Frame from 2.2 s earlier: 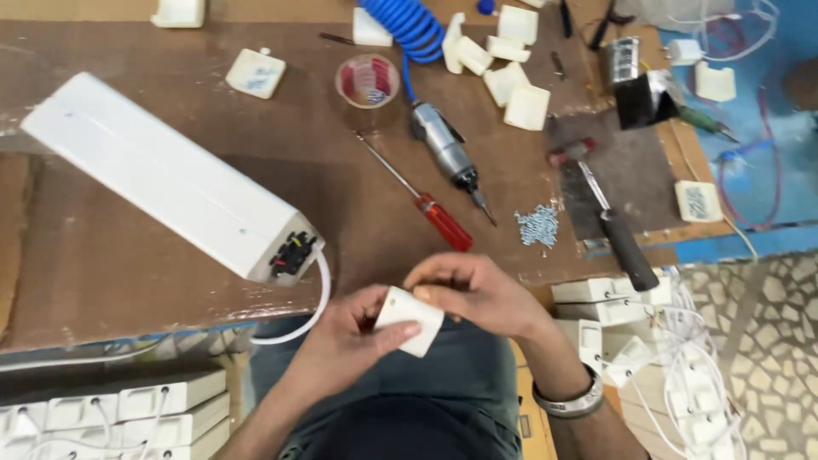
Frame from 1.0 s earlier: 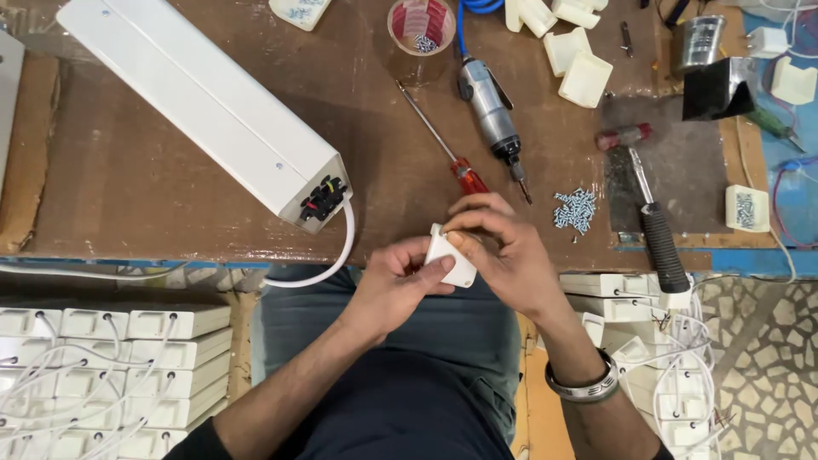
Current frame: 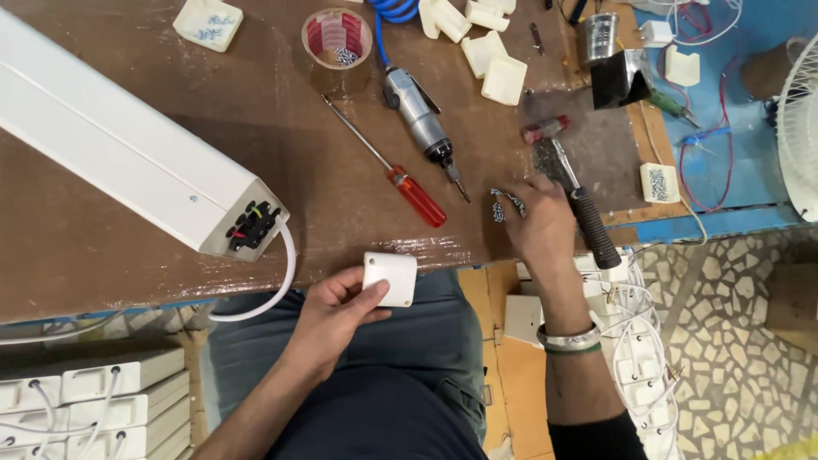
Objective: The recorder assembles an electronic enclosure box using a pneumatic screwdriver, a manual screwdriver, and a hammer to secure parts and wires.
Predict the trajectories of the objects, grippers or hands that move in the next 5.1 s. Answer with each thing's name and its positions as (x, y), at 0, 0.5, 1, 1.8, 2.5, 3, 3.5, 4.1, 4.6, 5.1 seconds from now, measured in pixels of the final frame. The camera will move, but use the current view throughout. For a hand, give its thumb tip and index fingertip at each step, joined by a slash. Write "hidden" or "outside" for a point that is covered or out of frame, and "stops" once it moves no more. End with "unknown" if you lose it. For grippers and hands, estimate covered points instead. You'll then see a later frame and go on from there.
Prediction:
small white square plastic cover: (390, 279) (390, 278) (388, 273) (385, 272) (373, 250) (349, 257) (372, 261) (343, 296) (331, 287) (303, 266)
red-handled manual screwdriver: (394, 171) (394, 171) (394, 171) (394, 171) (394, 171) (394, 171) (394, 171) (394, 171) (394, 171) (405, 205)
left hand: (381, 284)/(391, 274) (381, 284)/(391, 272) (378, 278)/(388, 268) (375, 277)/(386, 266) (366, 260)/(376, 245) (342, 274)/(355, 257) (326, 278)/(363, 271) (317, 280)/(371, 284) (306, 276)/(352, 281) (269, 265)/(315, 258)
right hand: (502, 197)/(505, 184) (494, 198)/(502, 189) (505, 192)/(510, 185) (463, 157)/(467, 150) (405, 275)/(410, 261) (382, 268)/(378, 240) (402, 251)/(382, 237) (356, 284)/(338, 252) (337, 276)/(326, 246) (403, 237)/(408, 207)

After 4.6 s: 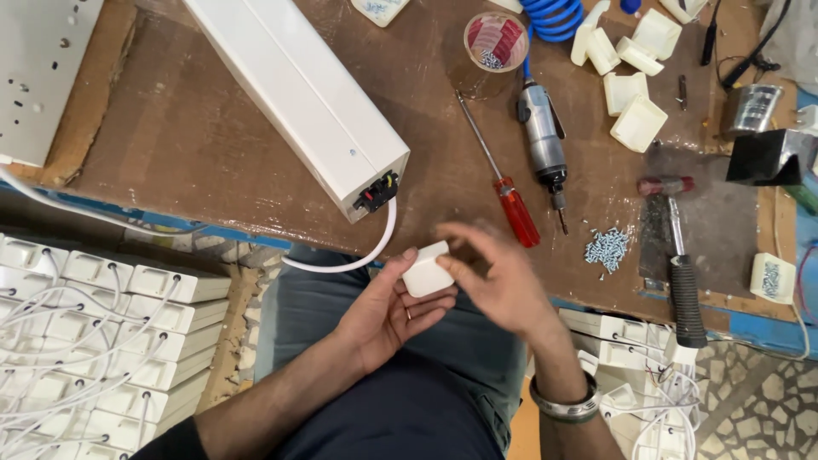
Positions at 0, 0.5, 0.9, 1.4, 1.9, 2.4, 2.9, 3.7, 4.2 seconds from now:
small white square plastic cover: (428, 270) (409, 242) (416, 225) (413, 221) (398, 196) (393, 195) (393, 192) (387, 196) (385, 194)
red-handled manual screwdriver: (501, 181) (507, 213) (526, 314) (532, 305) (507, 291) (508, 283) (508, 286) (506, 286) (500, 286)
left hand: (407, 252)/(442, 270) (385, 232)/(418, 238) (394, 217)/(424, 227) (400, 228)/(417, 226) (378, 206)/(397, 202) (355, 202)/(389, 198) (351, 202)/(392, 194) (328, 198)/(389, 190) (328, 199)/(389, 191)
right hand: (443, 262)/(439, 230) (507, 244)/(520, 216) (540, 348)/(546, 310) (542, 338)/(551, 294) (508, 321)/(520, 281) (526, 308)/(527, 293) (533, 300)/(518, 312) (507, 313)/(510, 300) (512, 304)/(501, 302)

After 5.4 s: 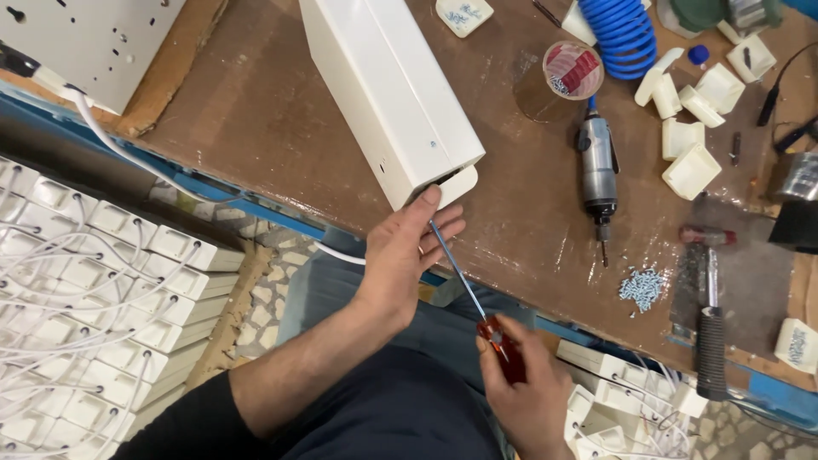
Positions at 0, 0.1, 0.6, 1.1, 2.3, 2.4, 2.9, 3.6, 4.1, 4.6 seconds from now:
small white square plastic cover: (452, 188) (453, 187) (449, 188) (444, 189) (447, 142) stops
red-handled manual screwdriver: (483, 317) (482, 313) (488, 308) (485, 308) (491, 276) (498, 272) (490, 281) (483, 270) (473, 250) (462, 247)
long white enclosure box with cable: (390, 87) (390, 87) (390, 87) (390, 87) (373, 60) (377, 56) (371, 63) hidden hidden hidden
left hand: (428, 195)/(445, 196) (429, 198)/(444, 202) (429, 196)/(444, 201) (432, 196)/(443, 203) outside outside outside unknown
right hand: (482, 343)/(503, 318) (479, 335)/(501, 316) (492, 335)/(498, 313) (491, 335)/(494, 313) (492, 305)/(515, 277) (497, 298)/(520, 271) (501, 311)/(502, 292) (501, 278)/(484, 290) (499, 264)/(478, 273) (487, 263)/(463, 270)

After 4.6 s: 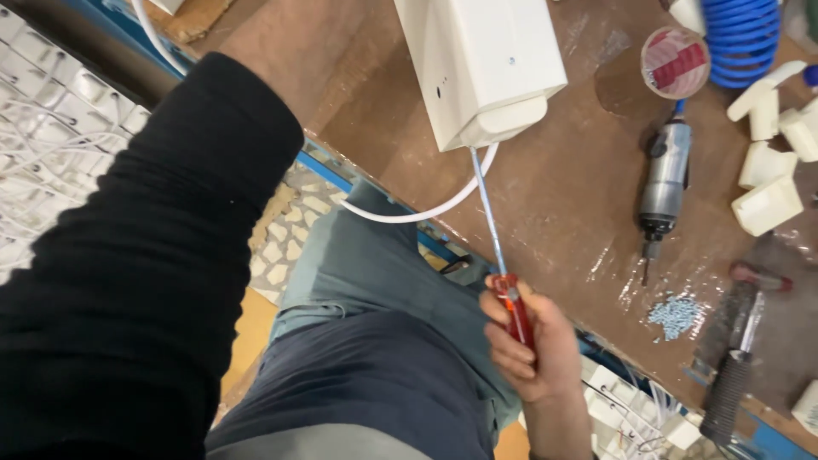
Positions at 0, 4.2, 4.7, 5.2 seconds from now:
red-handled manual screwdriver: (501, 266) (546, 279) (554, 273) (547, 273)
right hand: (526, 289)/(498, 291) (569, 304)/(556, 304) (580, 293)/(544, 287) (582, 296)/(545, 292)

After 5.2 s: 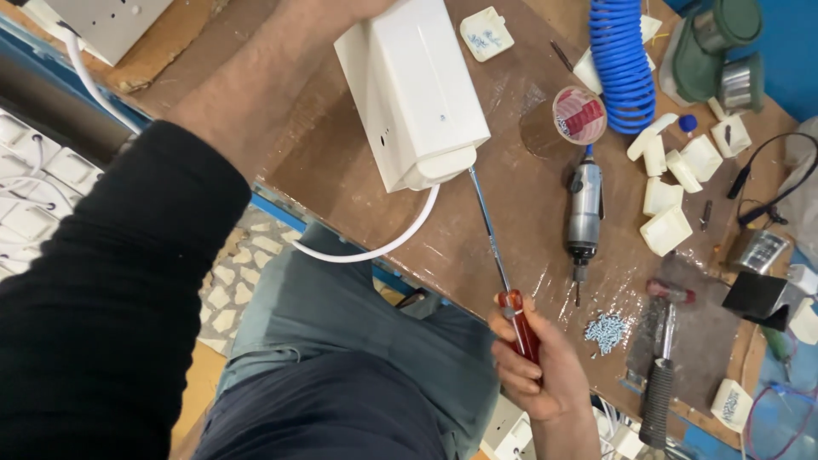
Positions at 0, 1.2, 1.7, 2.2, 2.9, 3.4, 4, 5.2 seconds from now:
red-handled manual screwdriver: (506, 287) (520, 271) (521, 276) (526, 272) (525, 276) (524, 273) (526, 272) (529, 296)
right hand: (538, 307)/(506, 305) (539, 295)/(526, 285) (543, 290)/(518, 289) (552, 283)/(522, 287) (544, 302)/(532, 289) (543, 289)/(517, 297) (540, 297)/(534, 286) (538, 328)/(542, 312)

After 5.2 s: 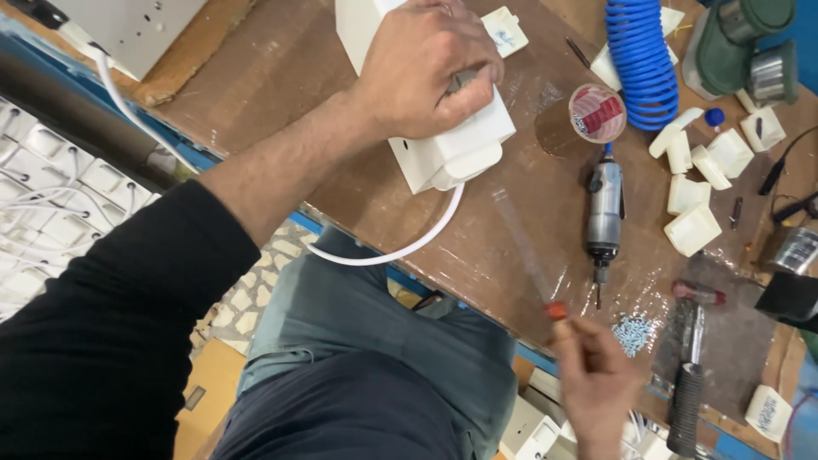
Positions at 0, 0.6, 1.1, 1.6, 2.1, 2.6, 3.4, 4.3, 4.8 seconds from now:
small white square plastic cover: (469, 165) (469, 165) (469, 165) (469, 165) (469, 165) (469, 165) (465, 159) (460, 149) hidden
red-handled manual screwdriver: (548, 298) (484, 299) (485, 296) (483, 296) (474, 292) (477, 283) (510, 211) stops
long white enclosure box with cable: (424, 83) (427, 91) (428, 91) (431, 92) (426, 85) (422, 81) (413, 62) (394, 32) (646, 459)
left hand: (479, 84)/(478, 81) (479, 88)/(481, 79) (480, 90)/(479, 85) (480, 82)/(480, 81) (474, 84)/(477, 77) (475, 87)/(475, 79) (477, 72)/(480, 68) outside unknown
right hand: (558, 330)/(561, 314) (483, 318)/(504, 307) (500, 314)/(501, 302) (488, 310)/(501, 297) (502, 302)/(481, 304) (493, 300)/(488, 301) (479, 150)/(476, 150) (422, 186)/(430, 183) outside

